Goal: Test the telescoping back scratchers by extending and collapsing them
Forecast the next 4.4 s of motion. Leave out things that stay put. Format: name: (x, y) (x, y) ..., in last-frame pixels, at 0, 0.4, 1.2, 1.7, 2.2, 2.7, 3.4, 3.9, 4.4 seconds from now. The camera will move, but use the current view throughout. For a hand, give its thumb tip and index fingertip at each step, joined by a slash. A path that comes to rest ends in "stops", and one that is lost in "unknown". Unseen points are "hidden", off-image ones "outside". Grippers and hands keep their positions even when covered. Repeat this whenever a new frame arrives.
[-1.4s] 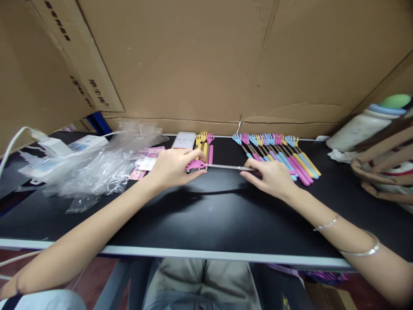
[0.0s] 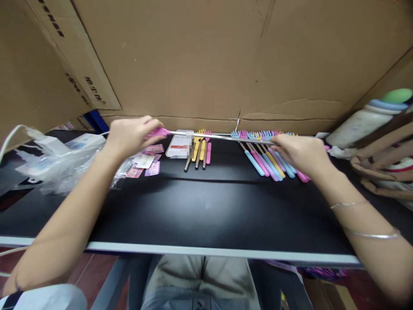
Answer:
pink telescoping back scratcher: (223, 138) (223, 125) (229, 122) (230, 127) (224, 140) (227, 127) (230, 125) (231, 128) (227, 131)
left hand: (165, 136)/(158, 130) (135, 121)/(134, 118) (119, 119)/(120, 115) (126, 128)/(123, 122) (126, 135)/(120, 132) (113, 109)/(112, 110) (99, 109)/(98, 104) (100, 115)/(97, 108) (160, 128)/(152, 121)
right hand: (273, 144)/(274, 144) (302, 133)/(305, 131) (329, 132)/(335, 127) (327, 139)/(334, 134) (326, 151)/(327, 146) (352, 127)/(362, 122) (375, 128)/(368, 126) (374, 128)/(376, 131) (308, 129)/(310, 127)

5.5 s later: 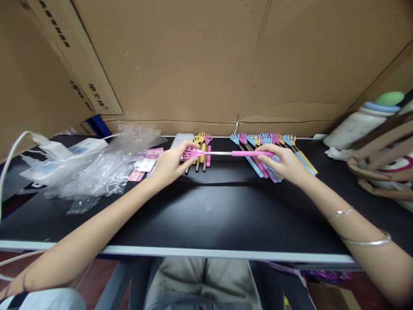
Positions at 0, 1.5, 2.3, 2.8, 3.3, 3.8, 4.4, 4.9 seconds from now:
pink telescoping back scratcher: (228, 153) (227, 165) (231, 134) (230, 129) (228, 134) (228, 135) (224, 135) (225, 149)
left hand: (197, 157)/(196, 149) (205, 166)/(199, 164) (158, 134)/(155, 133) (137, 129)/(135, 128) (138, 130)/(138, 129) (140, 132)/(143, 131) (138, 130)/(139, 129) (174, 145)/(177, 146)
right hand: (257, 156)/(255, 158) (248, 167)/(247, 164) (304, 138)/(301, 136) (326, 135)/(325, 132) (314, 140)/(316, 137) (311, 142)/(309, 138) (305, 144)/(304, 140) (273, 152)/(271, 150)

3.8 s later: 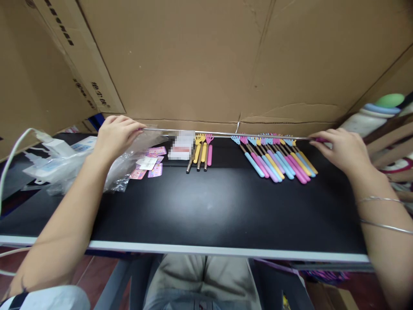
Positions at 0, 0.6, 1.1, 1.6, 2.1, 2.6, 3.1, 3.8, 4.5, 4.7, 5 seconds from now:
pink telescoping back scratcher: (229, 134) (226, 135) (227, 148) (225, 166) (225, 177) (227, 162) (232, 135) (233, 129) (232, 132) (231, 129) (228, 144)
left hand: (142, 130)/(146, 130) (140, 128)/(141, 128) (176, 144)/(179, 144) (201, 163)/(197, 164) (217, 175)/(213, 175) (203, 162)/(196, 161) (166, 134)/(164, 135) (142, 127)/(141, 128) (144, 130)/(143, 132) (143, 126)/(140, 127) (173, 139)/(170, 142)
right hand: (311, 143)/(310, 139) (305, 144)/(304, 141) (274, 152)/(272, 150) (247, 170)/(248, 167) (233, 178)/(237, 176) (249, 165)/(252, 163) (293, 139)/(295, 137) (322, 136)/(324, 131) (314, 137)/(318, 134) (312, 136)/(316, 134) (273, 150)/(276, 149)

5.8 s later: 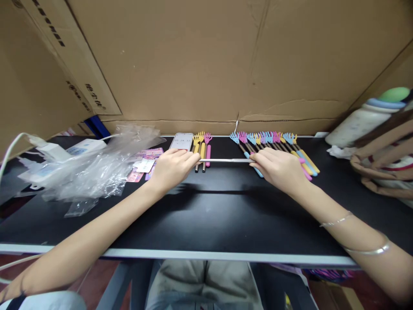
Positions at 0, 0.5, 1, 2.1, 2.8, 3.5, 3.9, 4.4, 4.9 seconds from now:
pink telescoping back scratcher: (226, 160) (225, 168) (226, 156) (229, 127) (228, 131) (226, 135) (228, 136) stops
left hand: (202, 160)/(195, 165) (213, 168)/(206, 169) (199, 155)/(193, 156) (127, 123)/(128, 126) (135, 128)/(136, 128) (134, 131)/(132, 128) (133, 134)/(133, 131) (125, 128)/(124, 123) (123, 128)/(123, 122)
right hand: (248, 164)/(251, 164) (235, 171)/(239, 168) (251, 158)/(252, 155) (327, 133)/(328, 130) (312, 137)/(321, 134) (315, 144)/(321, 143) (322, 137)/(329, 138) (340, 128)/(347, 133) (332, 129)/(340, 134)

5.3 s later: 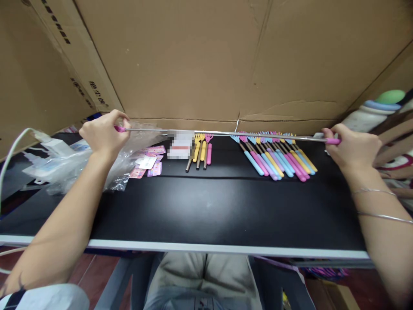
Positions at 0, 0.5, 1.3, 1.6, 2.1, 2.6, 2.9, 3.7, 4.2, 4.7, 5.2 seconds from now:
pink telescoping back scratcher: (227, 133) (232, 148) (232, 142) (232, 144) (229, 157) (225, 167) (225, 167) (229, 147) (231, 126) (230, 125) (233, 128)
left hand: (124, 120)/(123, 117) (176, 147)/(178, 143) (170, 139)/(169, 137) (168, 141)/(164, 141) (191, 160)/(191, 158) (205, 167)/(204, 164) (210, 168)/(207, 165) (188, 148)/(183, 147) (138, 123)/(137, 126) (130, 122)/(129, 124) (132, 124)/(130, 124)
right hand: (326, 131)/(332, 137) (283, 142)/(289, 143) (293, 138)/(302, 142) (290, 139)/(298, 142) (257, 152)/(267, 157) (239, 169)/(244, 166) (239, 170)/(234, 164) (264, 149)/(267, 148) (318, 133)/(319, 131) (326, 130)/(329, 129) (333, 135)/(337, 137)

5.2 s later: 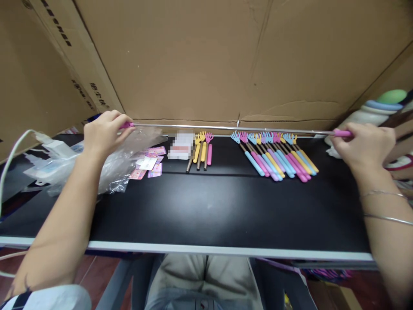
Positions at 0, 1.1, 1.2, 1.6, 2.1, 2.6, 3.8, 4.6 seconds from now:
pink telescoping back scratcher: (234, 128) (241, 127) (240, 127) (233, 131) (234, 136) (229, 163) (226, 155) (227, 169)
left hand: (133, 125)/(130, 125) (119, 116)/(114, 118) (117, 115)/(112, 115) (125, 118)/(120, 118) (150, 126)/(146, 129) (196, 163)/(194, 161) (194, 156)/(191, 154) (212, 168)/(213, 164)

